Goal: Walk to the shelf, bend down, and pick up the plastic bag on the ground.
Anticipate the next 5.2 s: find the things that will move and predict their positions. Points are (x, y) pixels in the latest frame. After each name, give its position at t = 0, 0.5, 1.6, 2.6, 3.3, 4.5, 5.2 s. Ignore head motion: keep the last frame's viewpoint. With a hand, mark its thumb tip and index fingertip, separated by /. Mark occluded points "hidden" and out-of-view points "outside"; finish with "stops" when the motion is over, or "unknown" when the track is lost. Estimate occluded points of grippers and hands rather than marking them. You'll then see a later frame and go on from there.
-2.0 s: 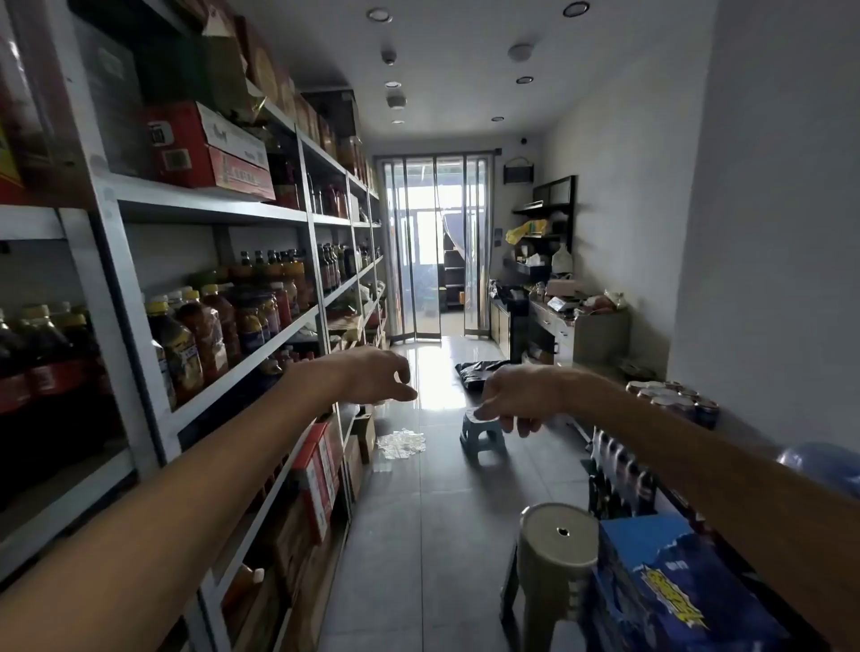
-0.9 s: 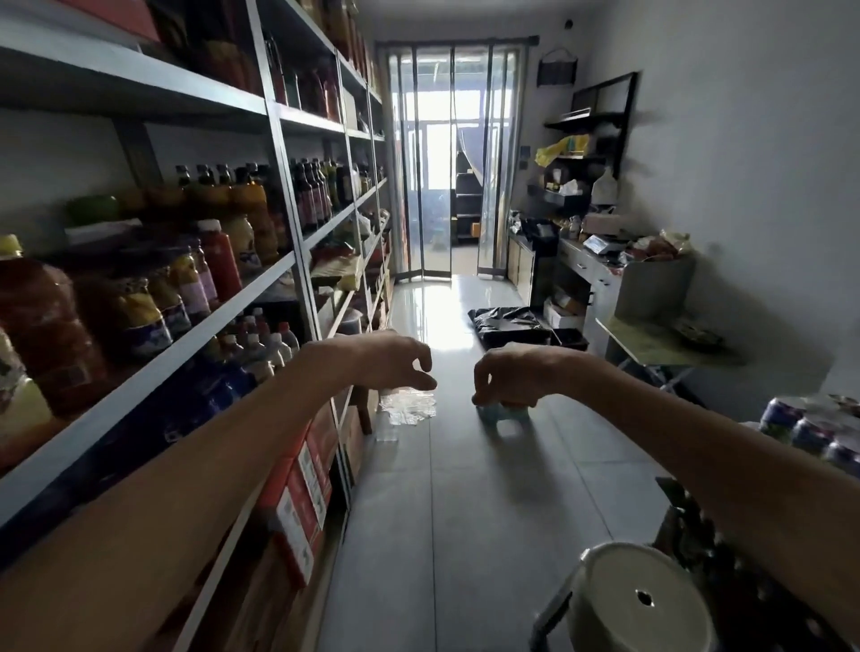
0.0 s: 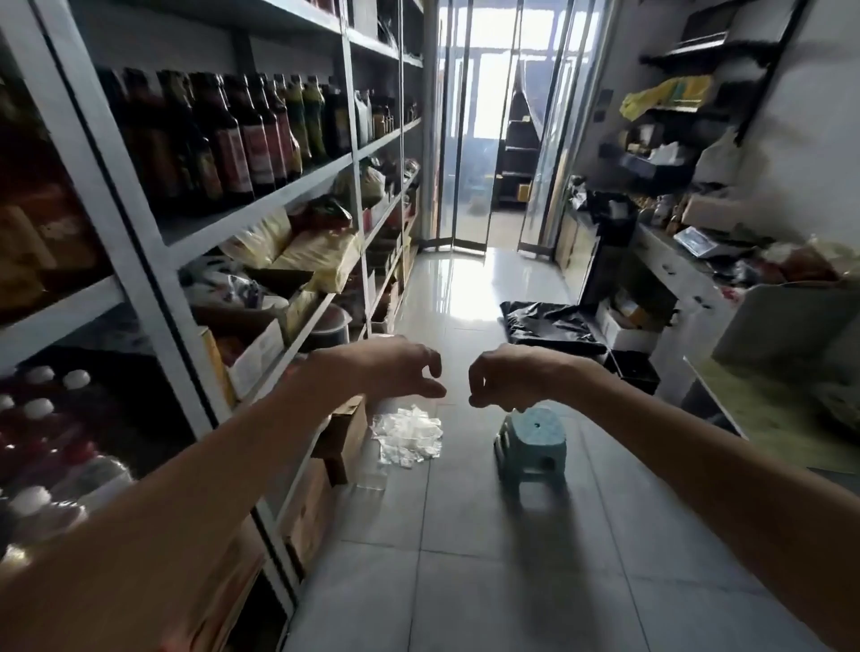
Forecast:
left hand: (445, 387)/(437, 373) (450, 291)/(444, 290) (384, 254)/(379, 259) (391, 329)/(389, 331) (403, 411)/(403, 414) (420, 391)/(421, 393) (408, 429)/(411, 431)
right hand: (475, 394)/(487, 401) (460, 286)/(462, 290) (385, 252)/(380, 259) (390, 316)/(389, 319) (397, 407)/(397, 409) (425, 399)/(421, 401) (417, 436)/(408, 436)

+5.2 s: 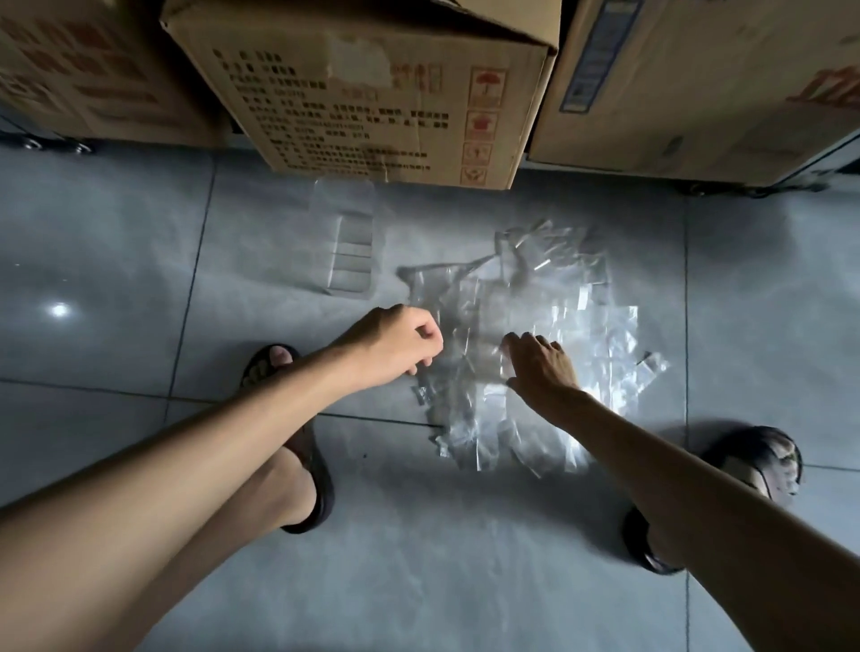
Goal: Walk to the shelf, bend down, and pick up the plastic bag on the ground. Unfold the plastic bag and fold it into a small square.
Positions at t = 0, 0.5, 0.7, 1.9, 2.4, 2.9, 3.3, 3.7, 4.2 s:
clear plastic bag: (508, 347) (501, 337) (580, 335) hidden hidden hidden hidden hidden outside
left hand: (437, 342)/(437, 352) (441, 326)/(442, 350) (485, 250)/(493, 336) unknown
right hand: (509, 380)/(509, 349) (527, 326)/(521, 314) (612, 264)/(607, 235) unknown

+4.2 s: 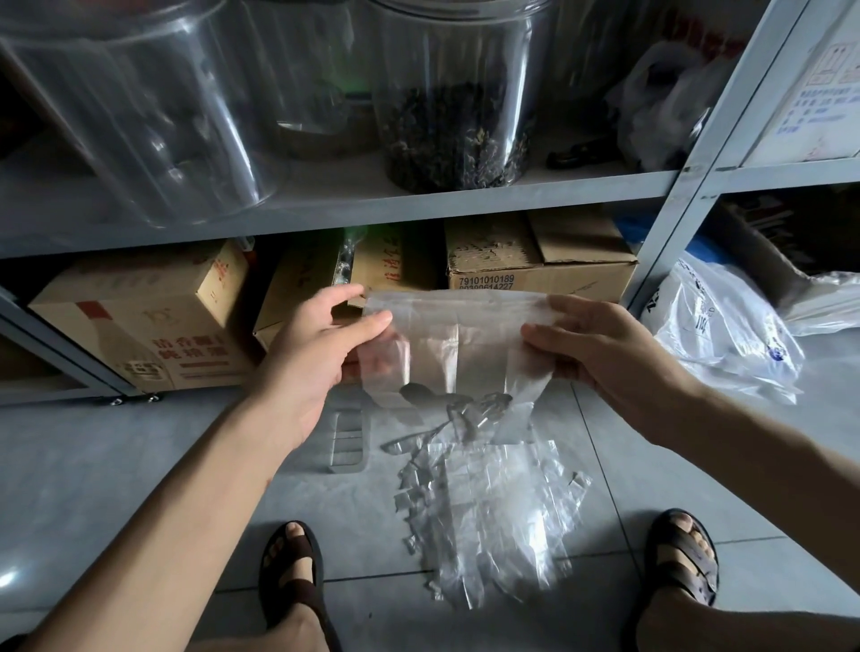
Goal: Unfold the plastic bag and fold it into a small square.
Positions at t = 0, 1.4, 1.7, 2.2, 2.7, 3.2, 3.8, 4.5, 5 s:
clear plastic bag: (457, 350) (459, 334) (458, 329) (453, 349) (475, 383) (451, 397) (462, 411) (450, 395) (455, 391)
left hand: (395, 319)/(371, 286) (375, 295)/(378, 294) (374, 284)/(377, 288) (360, 289)/(367, 294) (457, 373)/(458, 366) (425, 359)/(436, 361) (431, 349)/(464, 338) (402, 328)/(412, 321) (391, 324)/(421, 327)
right hand: (526, 330)/(518, 311) (542, 305)/(544, 292) (548, 293)/(546, 290) (536, 293)/(538, 297) (497, 326)/(499, 326) (482, 347)/(481, 340) (502, 328)/(496, 326) (514, 362)/(499, 370) (514, 358)/(504, 352)

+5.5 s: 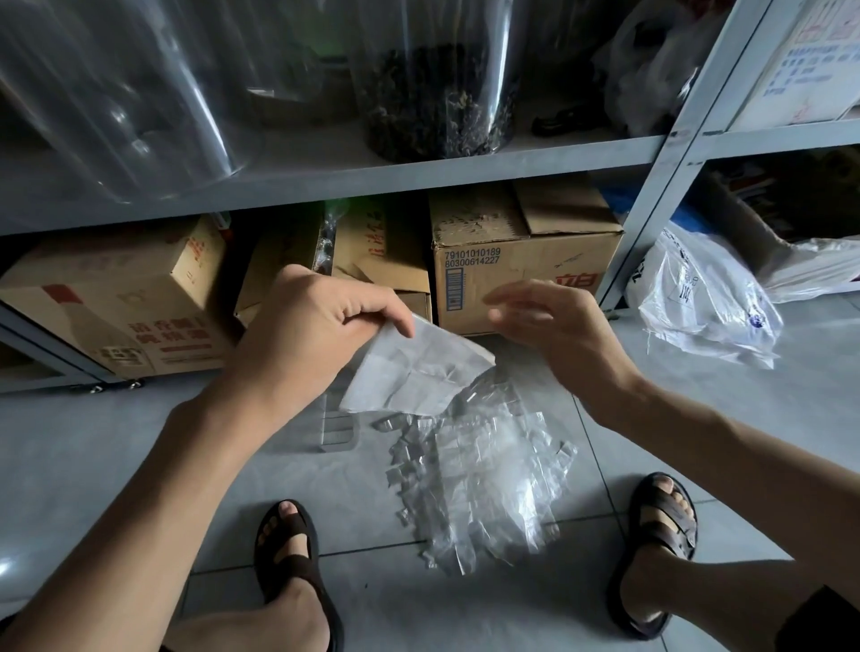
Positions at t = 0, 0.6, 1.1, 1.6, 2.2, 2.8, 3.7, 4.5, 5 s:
clear plastic bag: (414, 370) (429, 382) (428, 390) (401, 367) (453, 377) (450, 360) (447, 356) (462, 331) (466, 360)
left hand: (387, 312)/(416, 323) (431, 328)/(442, 317) (448, 311)/(440, 317) (399, 258)/(397, 266) (425, 303)/(437, 329) (425, 335)/(428, 335) (427, 341)/(429, 333) (415, 345)/(435, 323) (406, 341)/(433, 343)
right hand: (485, 321)/(482, 309) (434, 349)/(434, 337) (442, 341)/(439, 329) (466, 417)/(452, 392) (473, 331)/(454, 343) (482, 345)/(470, 349) (485, 337)/(471, 336) (503, 322)/(488, 332) (505, 331)/(497, 341)

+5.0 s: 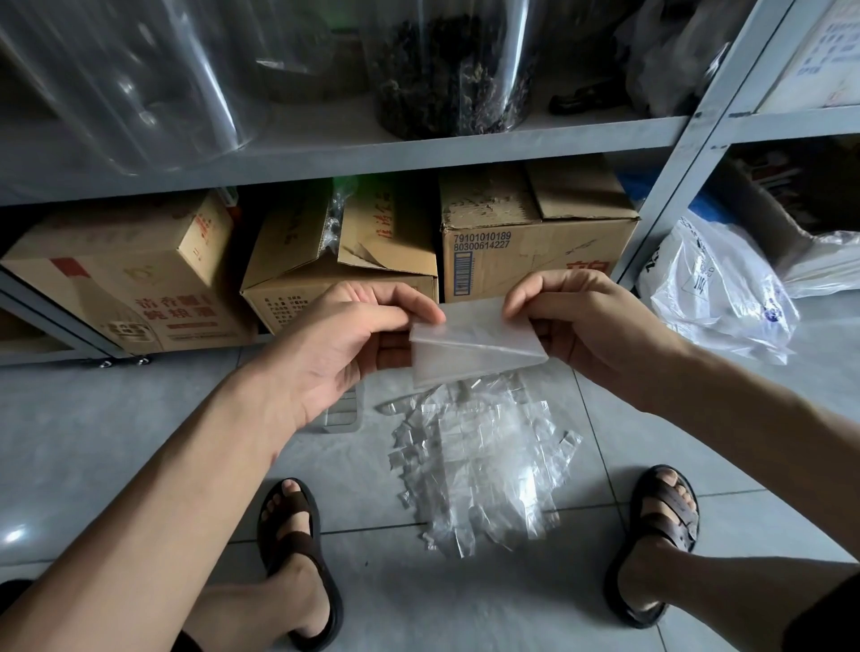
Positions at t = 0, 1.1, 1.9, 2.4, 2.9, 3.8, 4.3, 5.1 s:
clear plastic bag: (473, 341) (469, 327) (473, 316) (484, 347) (481, 347) (468, 304) (466, 354) (460, 327)
left hand: (412, 320)/(440, 322) (431, 315)/(443, 320) (424, 318)/(442, 303) (418, 327)/(440, 322) (412, 336)/(442, 329) (448, 361)/(441, 285) (456, 319)/(440, 316) (441, 317)/(443, 318)
right hand: (514, 313)/(506, 322) (507, 297)/(492, 306) (512, 307)/(509, 304) (525, 311)/(517, 314) (530, 318)/(514, 331) (495, 356)/(489, 318) (485, 355)/(480, 320) (486, 337)/(477, 332)

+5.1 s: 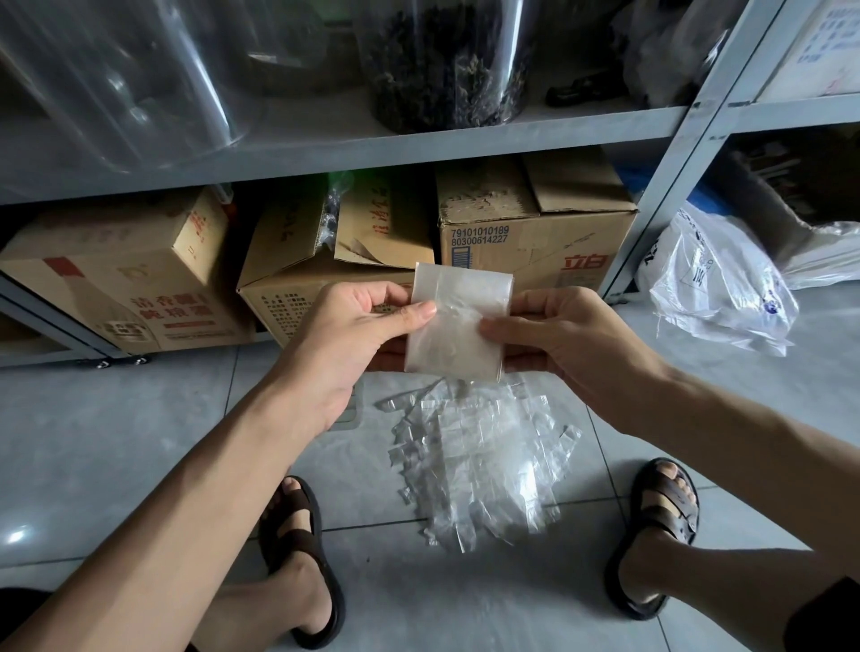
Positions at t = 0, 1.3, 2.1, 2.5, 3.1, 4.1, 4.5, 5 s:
clear plastic bag: (458, 323) (475, 334) (477, 343) (458, 329) (437, 310) (466, 329) (468, 336) (474, 342)
left hand: (438, 312)/(441, 313) (414, 322)/(438, 328) (465, 347)/(465, 326) (432, 325)/(441, 306) (417, 298)/(422, 293) (458, 342)/(453, 327) (455, 337)/(462, 319) (449, 331)/(466, 329)
right hand: (484, 332)/(475, 328) (515, 322)/(500, 328) (484, 349)/(475, 349) (485, 372)/(472, 353) (481, 360)/(470, 360) (480, 337)/(480, 336) (490, 332)/(488, 324) (494, 325)/(487, 328)

